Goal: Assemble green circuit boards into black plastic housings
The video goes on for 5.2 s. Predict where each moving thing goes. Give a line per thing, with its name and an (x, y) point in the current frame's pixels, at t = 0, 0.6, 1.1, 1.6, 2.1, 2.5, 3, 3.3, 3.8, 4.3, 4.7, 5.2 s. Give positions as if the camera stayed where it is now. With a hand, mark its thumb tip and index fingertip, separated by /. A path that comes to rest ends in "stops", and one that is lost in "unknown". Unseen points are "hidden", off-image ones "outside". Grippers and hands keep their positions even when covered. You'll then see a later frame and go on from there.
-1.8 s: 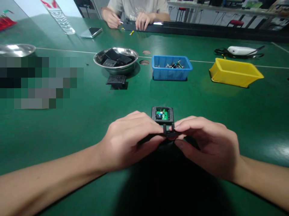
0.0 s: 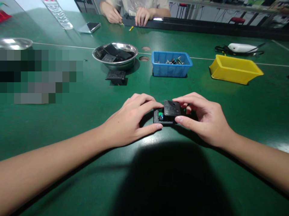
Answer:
black plastic cover with SPD lettering: (172, 109) (168, 115) (167, 117) (167, 118) (168, 118) (168, 120) (168, 120) (167, 120) (167, 118) (167, 116) (169, 116) (170, 118)
black housing with fitted circuit board: (163, 118) (164, 120) (165, 121) (165, 122) (166, 122) (167, 125) (166, 126) (166, 126) (165, 122) (167, 124) (169, 125) (170, 126)
left hand: (162, 126)/(163, 109) (164, 127)/(164, 108) (162, 124)/(161, 112) (162, 125)/(163, 114) (162, 126)/(165, 119) (160, 130)/(167, 125) (162, 129)/(164, 127) (163, 129)/(164, 127) (164, 129)/(163, 112) (167, 133)/(167, 112) (168, 132)/(169, 115) (168, 134)/(170, 117)
right hand: (174, 119)/(171, 104) (171, 126)/(167, 109) (170, 127)/(167, 111) (171, 127)/(169, 114) (173, 127)/(171, 120) (173, 129)/(170, 127) (173, 129)/(171, 130) (173, 128)/(170, 130) (173, 121)/(170, 114) (169, 130)/(167, 118) (169, 135)/(163, 112) (171, 134)/(164, 117)

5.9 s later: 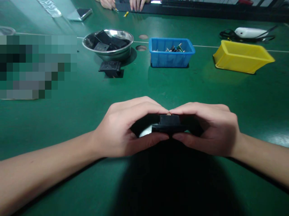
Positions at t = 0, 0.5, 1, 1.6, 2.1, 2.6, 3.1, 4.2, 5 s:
black plastic cover with SPD lettering: (170, 119) (170, 127) (172, 114) (169, 109) hidden hidden hidden hidden hidden
black housing with fitted circuit board: (169, 128) (170, 134) (172, 124) (168, 119) (166, 102) (132, 68) stops
steel bowl of black housings: (108, 44) (108, 44) (108, 44) (108, 44) (108, 44) (108, 44) (108, 44) (156, 169) (159, 190)
left hand: (167, 135)/(171, 119) (164, 144)/(178, 130) (164, 130)/(164, 118) (165, 127)/(161, 118) (163, 126)/(149, 130) (164, 138)/(151, 137) (158, 127)/(150, 128) (138, 99)/(139, 104) (137, 95)/(135, 99)
right hand: (174, 134)/(165, 120) (176, 142)/(165, 130) (175, 130)/(167, 114) (171, 128)/(165, 106) (166, 110)/(167, 101) (130, 73)/(138, 70) (127, 22)/(127, 23) (125, 106)/(130, 99) outside

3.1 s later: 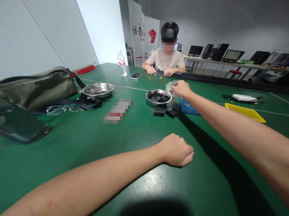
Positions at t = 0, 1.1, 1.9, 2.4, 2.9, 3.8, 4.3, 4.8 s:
steel bowl of black housings: (159, 98) (209, 169) (210, 187) (210, 187) (210, 187) (168, 113) (160, 97) (159, 96)
empty black plastic housing: hidden (229, 177) (234, 172) (238, 169) (239, 163) (237, 165) stops
left hand: (192, 154)/(183, 155) (176, 131)/(174, 134) (175, 129)/(169, 130) (175, 128)/(169, 131) (175, 129)/(169, 130) (177, 132)/(172, 129) (176, 131)/(172, 133) (176, 130)/(171, 132)
right hand: (173, 90)/(172, 89) (194, 136)/(192, 133) (215, 211)/(201, 209) (248, 186)/(222, 157) (253, 174)/(254, 174) unknown

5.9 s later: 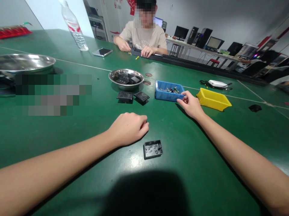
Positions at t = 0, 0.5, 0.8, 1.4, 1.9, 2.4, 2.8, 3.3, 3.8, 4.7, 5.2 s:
blue plastic bin: (170, 92) (175, 106) (169, 118) (172, 126) (172, 126) (172, 129) (171, 129) (169, 122) (170, 122) (170, 89) (160, 83)
green circuit board: hidden hidden hidden hidden hidden (174, 132) (196, 139) (179, 159) (168, 169) stops
left hand: (147, 123)/(139, 130) (150, 124)/(148, 118) (160, 132)/(154, 102) (162, 142)/(158, 108) (160, 138)/(157, 110) (162, 141)/(158, 112) (162, 142)/(158, 112) (160, 136)/(154, 110) (160, 137)/(154, 111) (153, 127)/(153, 120) (153, 127)/(153, 121)
right hand: (177, 100)/(179, 97) (182, 118)/(189, 122) (182, 128)/(186, 132) (183, 131)/(182, 130) (159, 137)/(159, 125) (166, 132)/(171, 132) (196, 122)/(195, 132) (179, 170)/(177, 165) (183, 139)/(184, 127) (175, 95)/(178, 91) (197, 101)/(204, 101)

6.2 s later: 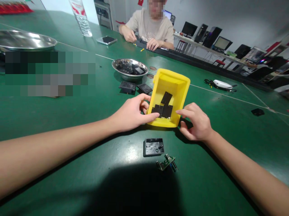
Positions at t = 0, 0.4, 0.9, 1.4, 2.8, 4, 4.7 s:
empty black plastic housing: (154, 147) (154, 147) (154, 147) (154, 147) (154, 147) (154, 147) (156, 119)
yellow plastic bin: (168, 99) (175, 102) (176, 102) (174, 101) (172, 106) (216, 98) (216, 97)
flat black plastic plate: hidden hidden hidden (169, 115) (178, 155) (178, 155) (185, 131)
left hand: (160, 116)/(154, 105) (161, 126)/(157, 108) (161, 125)/(157, 108) (161, 124)/(157, 108) (162, 114)/(158, 111) (154, 163)/(165, 136) (157, 125)/(157, 115)
right hand: (182, 122)/(173, 113) (164, 119)/(159, 113) (165, 117)/(158, 107) (164, 115)/(162, 113) (179, 135)/(176, 123) (199, 110)/(204, 100) (178, 130)/(176, 130)

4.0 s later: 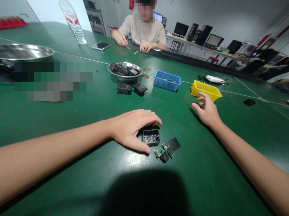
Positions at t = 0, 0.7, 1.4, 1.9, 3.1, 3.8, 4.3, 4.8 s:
empty black plastic housing: (151, 137) (152, 114) stops
green circuit board: (164, 152) (164, 152) (164, 152) (165, 128) (170, 115) stops
flat black plastic plate: (173, 145) (179, 123) (183, 120) (183, 120) (191, 114) (191, 115) (188, 118) hidden
left hand: (151, 152)/(160, 129) (153, 120)/(152, 111) (150, 117)/(153, 107) (149, 117)/(153, 108) (149, 118)/(153, 109) stops
right hand: (192, 104)/(196, 94) (173, 123)/(171, 123) (175, 125)/(173, 120) (172, 128)/(169, 127) (190, 114)/(185, 115) (191, 113)/(187, 114) (194, 112)/(189, 117) (175, 125)/(169, 118)

